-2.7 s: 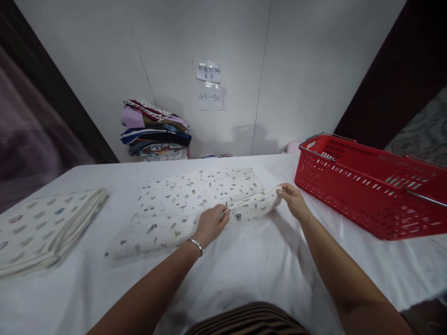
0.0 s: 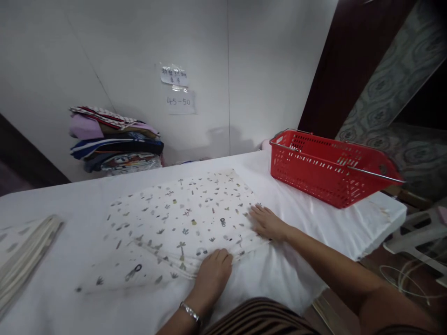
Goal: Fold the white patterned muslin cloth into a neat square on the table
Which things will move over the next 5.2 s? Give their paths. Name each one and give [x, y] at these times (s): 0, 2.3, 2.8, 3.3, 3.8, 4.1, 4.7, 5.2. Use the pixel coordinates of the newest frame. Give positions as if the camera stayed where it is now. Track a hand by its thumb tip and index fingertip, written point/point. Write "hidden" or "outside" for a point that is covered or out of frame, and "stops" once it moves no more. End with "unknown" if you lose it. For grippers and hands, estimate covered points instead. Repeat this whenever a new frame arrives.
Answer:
white muslin cloth with small multicolored prints: [183, 218] [185, 225] [188, 223] [185, 217] [181, 225] [190, 223] [200, 226] [201, 225]
left hand: [226, 266]/[231, 265] [231, 266]/[228, 270] [232, 267]/[230, 266] [229, 265]/[231, 266] [233, 260]/[230, 263] [233, 257]/[232, 258] [188, 286]/[192, 283] [152, 308]/[157, 310]
right hand: [254, 230]/[249, 214] [223, 179]/[227, 173] [227, 177]/[230, 173] [248, 210]/[248, 197] [263, 244]/[254, 233] [243, 253]/[234, 243] [238, 259]/[229, 257] [240, 260]/[231, 258]

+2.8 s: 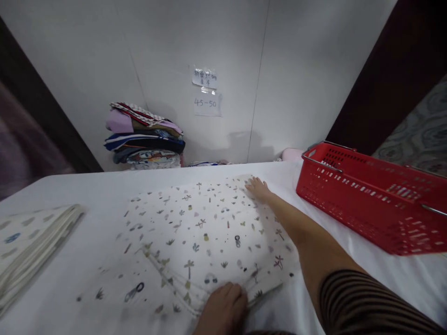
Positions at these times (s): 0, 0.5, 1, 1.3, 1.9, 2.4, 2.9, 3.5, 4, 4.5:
white muslin cloth with small multicolored prints: [199, 234] [197, 230] [193, 243] [202, 242] [213, 247] [215, 247] [210, 264] [202, 274] [195, 280] [184, 284]
left hand: [244, 305]/[243, 304] [241, 306]/[244, 306] [248, 302]/[244, 303] [249, 298]/[246, 296] [191, 325]/[197, 322] outside outside outside outside outside
right hand: [246, 187]/[249, 182] [269, 233]/[268, 216] [288, 289]/[276, 268] [262, 293]/[251, 278] [254, 300]/[242, 294] [256, 301]/[244, 295] [257, 305]/[245, 299] outside/[196, 330] outside outside

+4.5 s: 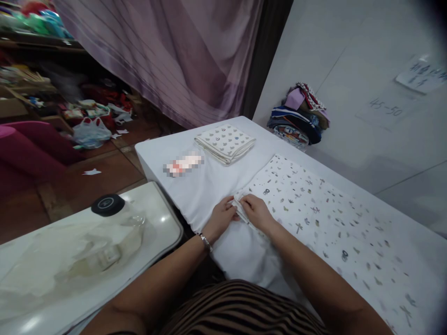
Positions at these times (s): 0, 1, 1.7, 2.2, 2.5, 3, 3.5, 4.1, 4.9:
left hand: [238, 207]/[238, 197] [238, 206]/[240, 198] [240, 205]/[242, 199] [239, 207]/[238, 199] [235, 204]/[236, 193] [233, 206]/[234, 192] [232, 202]/[233, 192] [232, 202]/[230, 191] [227, 197]/[231, 187]
right hand: [243, 202]/[241, 206] [239, 206]/[240, 209] [243, 203]/[242, 206] [248, 199]/[245, 202] [245, 206]/[242, 206] [237, 206]/[238, 207] [239, 202]/[241, 205] [234, 206]/[236, 208] [281, 252]/[276, 237]

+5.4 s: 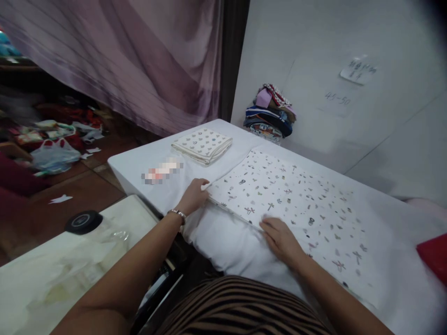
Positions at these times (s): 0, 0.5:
right hand: [265, 235]/[258, 226] [306, 227]/[306, 216]

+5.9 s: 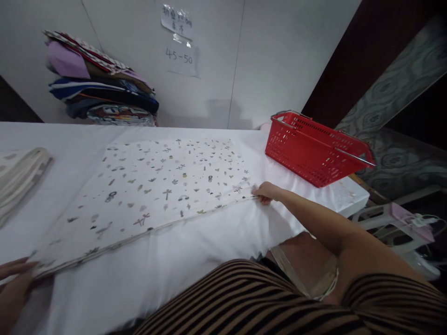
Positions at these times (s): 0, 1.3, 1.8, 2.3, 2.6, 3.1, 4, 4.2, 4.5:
white muslin cloth with small multicolored prints: [166, 181] [158, 140] [158, 127] [164, 107] [179, 157] [182, 171] [184, 169] stops
right hand: [250, 194]/[257, 197] [259, 120]/[256, 118] [244, 95]/[242, 91] [262, 99]/[260, 96] [257, 170]/[254, 170] [263, 188]/[259, 188] [251, 195]/[247, 193] [235, 198]/[229, 198] [230, 196]/[225, 197]

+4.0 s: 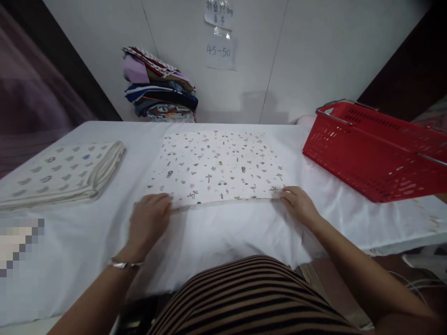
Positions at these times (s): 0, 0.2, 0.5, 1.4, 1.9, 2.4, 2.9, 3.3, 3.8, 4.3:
left hand: [173, 205]/[176, 202] [223, 203]/[227, 202] [234, 198]/[235, 199] [232, 197]/[235, 198] [235, 200]/[235, 200] [236, 201]/[236, 201] [235, 203]/[238, 203] [237, 201]/[245, 194] stops
right hand: [283, 199]/[277, 196] [264, 200]/[258, 198] [259, 197]/[254, 197] [259, 197]/[254, 195] [259, 196]/[254, 195] [260, 199]/[253, 192] [261, 200]/[253, 196] [262, 199]/[253, 193] [282, 196]/[276, 192] [298, 198]/[292, 194]

